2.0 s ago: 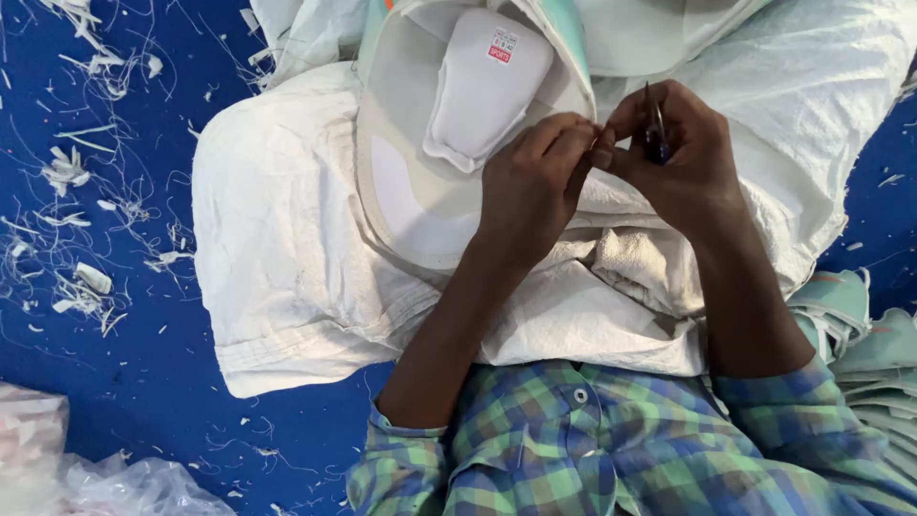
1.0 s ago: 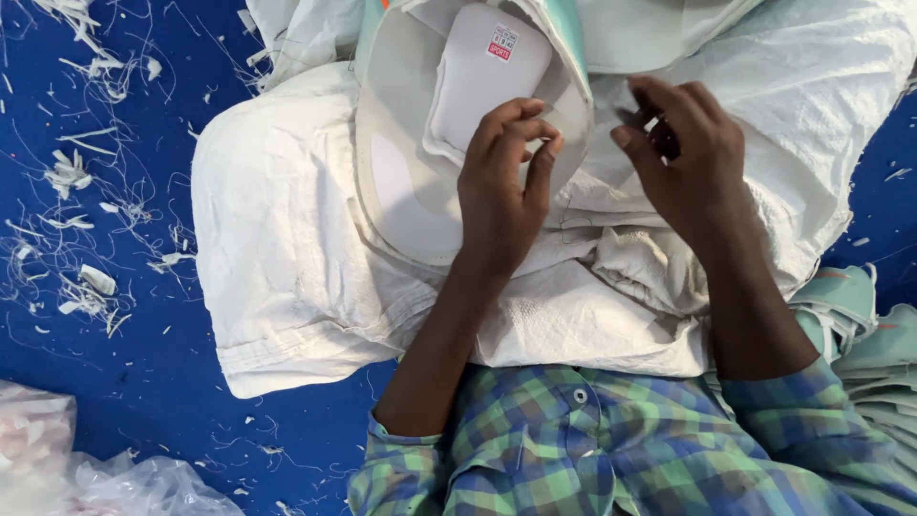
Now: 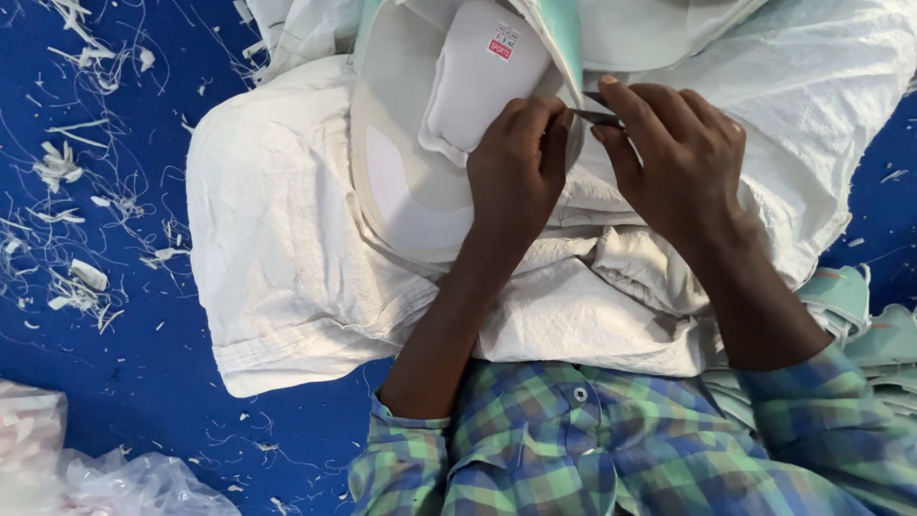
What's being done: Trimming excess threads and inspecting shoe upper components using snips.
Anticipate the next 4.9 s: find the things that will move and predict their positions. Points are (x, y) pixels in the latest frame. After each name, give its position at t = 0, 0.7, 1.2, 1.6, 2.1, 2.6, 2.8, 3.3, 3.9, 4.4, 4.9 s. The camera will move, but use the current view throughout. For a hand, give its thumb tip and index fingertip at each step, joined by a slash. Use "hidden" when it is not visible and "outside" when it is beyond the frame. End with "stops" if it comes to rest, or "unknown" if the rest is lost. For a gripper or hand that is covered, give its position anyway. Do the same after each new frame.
black thread snips: (602, 115) (602, 128) (599, 124) (667, 109) (722, 175) (680, 187) (681, 171) (684, 128) (672, 144) (669, 126) (565, 146)
mint and white shoe upper: (464, 112) (466, 114) (470, 112) (479, 107) (664, 46) (649, 45) (634, 53) (521, 92) (512, 90) (509, 79) (490, 83)
left hand: (567, 112)/(561, 111) (577, 119)/(570, 119) (574, 134)/(577, 121) (398, 82)/(359, 54) (649, 158)/(679, 74) (564, 128)/(502, 29) (622, 131)/(598, 64) (541, 115)/(528, 112) (535, 136)/(514, 110) (516, 132)/(510, 135) (544, 150)/(533, 148)
right hand: (601, 124)/(611, 88) (599, 143)/(610, 121) (595, 139)/(596, 123) (648, 121)/(666, 83) (775, 88)/(771, 97) (704, 117)/(732, 127) (681, 156)/(711, 130) (655, 135)/(652, 79) (632, 144)/(644, 76) (619, 143)/(661, 67) (560, 157)/(570, 144)

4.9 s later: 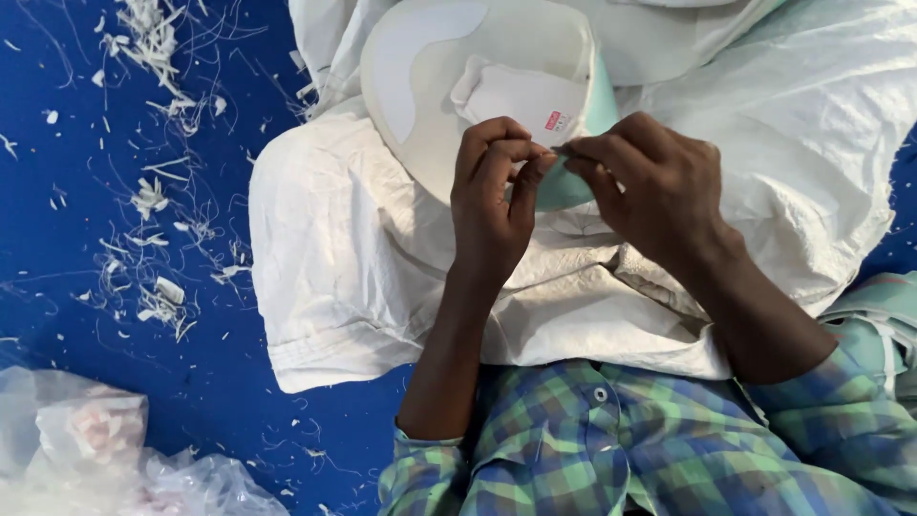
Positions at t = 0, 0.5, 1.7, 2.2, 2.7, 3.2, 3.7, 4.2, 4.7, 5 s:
black thread snips: (573, 152) (719, 136) (656, 122) (654, 118) (643, 136) (656, 118) (713, 101) (631, 148) (680, 145) (678, 172)
mint and white shoe upper: (490, 100) (504, 88) (500, 85) (498, 87) (505, 81) (502, 89) (500, 90) (501, 89) (499, 87) (542, 90)
left hand: (550, 156)/(540, 156) (546, 144)/(533, 112) (542, 94)/(522, 46) (544, 92)/(522, 43) (545, 88)/(524, 39) (549, 96)/(529, 46) (547, 95)/(526, 47) (548, 96)/(527, 48) (539, 93)/(519, 42) (542, 132)/(563, 94)
right hand: (570, 163)/(577, 150) (688, 133)/(707, 98) (646, 142)/(658, 86) (648, 134)/(661, 85) (636, 158)/(641, 98) (637, 128)/(661, 96) (698, 116)/(724, 87) (597, 164)/(636, 125) (651, 143)/(684, 128) (682, 140)/(661, 61)

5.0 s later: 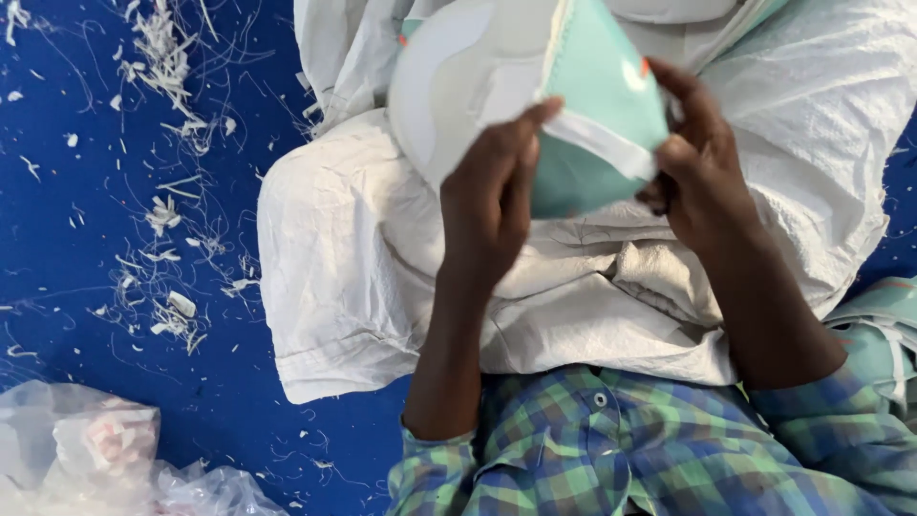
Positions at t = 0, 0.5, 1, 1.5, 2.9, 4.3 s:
black thread snips: (665, 179) (701, 171) (676, 144) (673, 149) (656, 185) hidden
mint and white shoe upper: (530, 103) (581, 85) (479, 87) (544, 117) (506, 138) (829, 230)
left hand: (532, 142)/(552, 106) (465, 161)/(459, 145) (453, 189)/(434, 151) (461, 178)/(433, 129) (377, 213)/(423, 156) (422, 168)/(426, 118)
right hand: (666, 148)/(646, 74) (634, 176)/(679, 64) (648, 138)/(662, 87) (654, 135)/(646, 132) (629, 163)/(637, 108) (766, 222)/(757, 168)

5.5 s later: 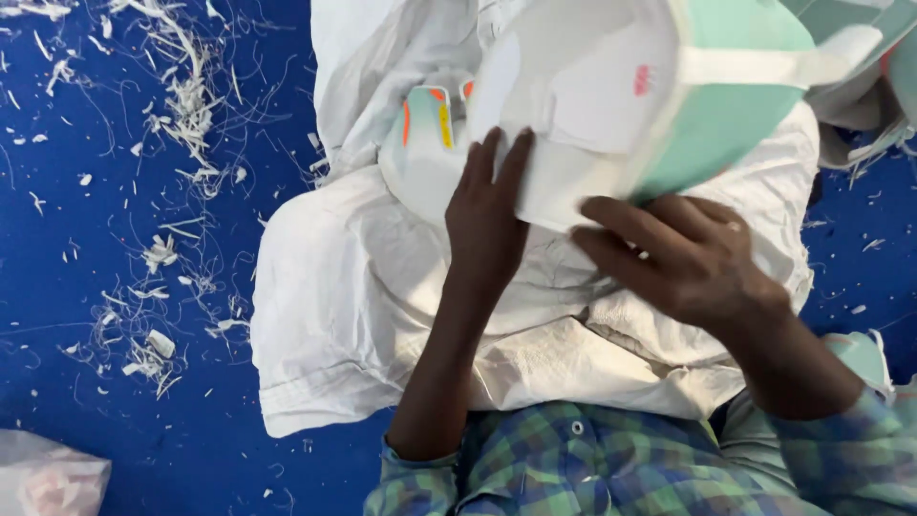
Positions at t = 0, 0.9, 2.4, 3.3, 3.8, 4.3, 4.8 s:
black thread snips: hidden (483, 212) (523, 163) (565, 206) (514, 204) (570, 175) (560, 203)
mint and white shoe upper: (638, 107) (366, 158) (341, 143) (504, 161) (497, 164) stops
left hand: (526, 189)/(522, 131) (435, 193)/(450, 183) (438, 218)/(433, 205) (502, 229)/(472, 210) (493, 225)/(488, 223) (388, 213)/(356, 207) (525, 204)/(519, 186)
right hand: (592, 243)/(580, 233) (487, 218)/(491, 208) (509, 172)/(508, 150) (564, 227)/(554, 187) (519, 224)/(511, 190) (557, 192)/(569, 161) (547, 220)/(559, 190)

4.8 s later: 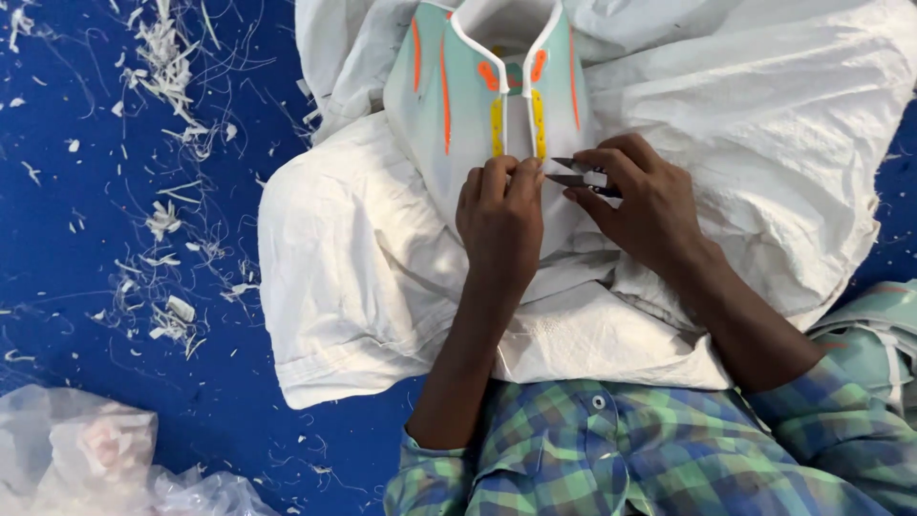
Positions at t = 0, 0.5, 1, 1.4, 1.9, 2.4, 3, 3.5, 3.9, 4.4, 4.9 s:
black thread snips: (585, 176) (564, 181) (573, 180) (601, 168) (570, 100) (664, 158) (736, 142) (850, 188) (784, 179) (719, 171) (667, 164)
mint and white shoe upper: (509, 126) (512, 129) (512, 135) (530, 130) (530, 130) (569, 146) (615, 97) (687, 133) (782, 89) (533, 78) (513, 125)
left hand: (544, 180)/(536, 160) (538, 177)/(532, 172) (470, 174)/(472, 165) (492, 140)/(430, 112) (489, 134)/(423, 112) (466, 138)/(480, 132) (514, 163)/(523, 168) (556, 204)/(540, 250) (400, 193)/(389, 182) (502, 201)/(510, 190) (583, 151)/(576, 149)
right hand: (569, 196)/(584, 160) (562, 194)/(562, 175) (560, 195)/(568, 171) (574, 188)/(592, 142) (543, 128)/(572, 39) (624, 170)/(630, 162) (688, 140)/(696, 129) (761, 183)/(781, 165) (903, 172)/(872, 163) (645, 122)/(666, 125) (650, 167)/(662, 109)

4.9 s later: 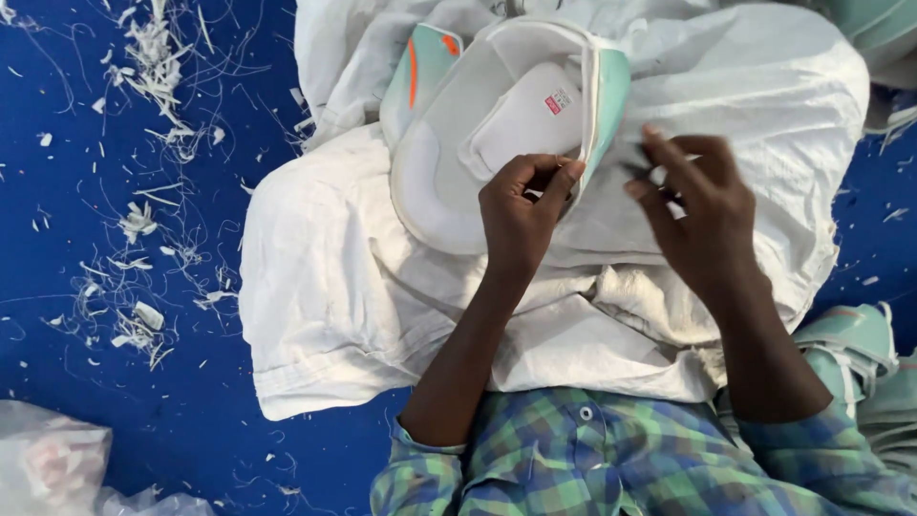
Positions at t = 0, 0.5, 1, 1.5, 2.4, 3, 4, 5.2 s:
black thread snips: (653, 179) (631, 168) (642, 165) (618, 145) (556, 196) (538, 195) (515, 197) (610, 160)
mint and white shoe upper: (509, 136) (509, 130) (526, 145) (505, 152) (507, 149) (511, 151) (506, 155) (517, 149)
left hand: (575, 164)/(567, 163) (549, 169)/(546, 175) (440, 163)/(408, 124) (511, 205)/(504, 200) (495, 198)/(499, 198) (503, 211)/(518, 206) (488, 217)/(484, 214) (295, 206)/(177, 208)
right hand: (637, 181)/(651, 128) (605, 176)/(617, 155) (615, 171)/(641, 93) (593, 140)/(594, 105) (555, 211)/(549, 173) (541, 211)/(541, 196) (521, 212)/(521, 193) (586, 161)/(615, 112)

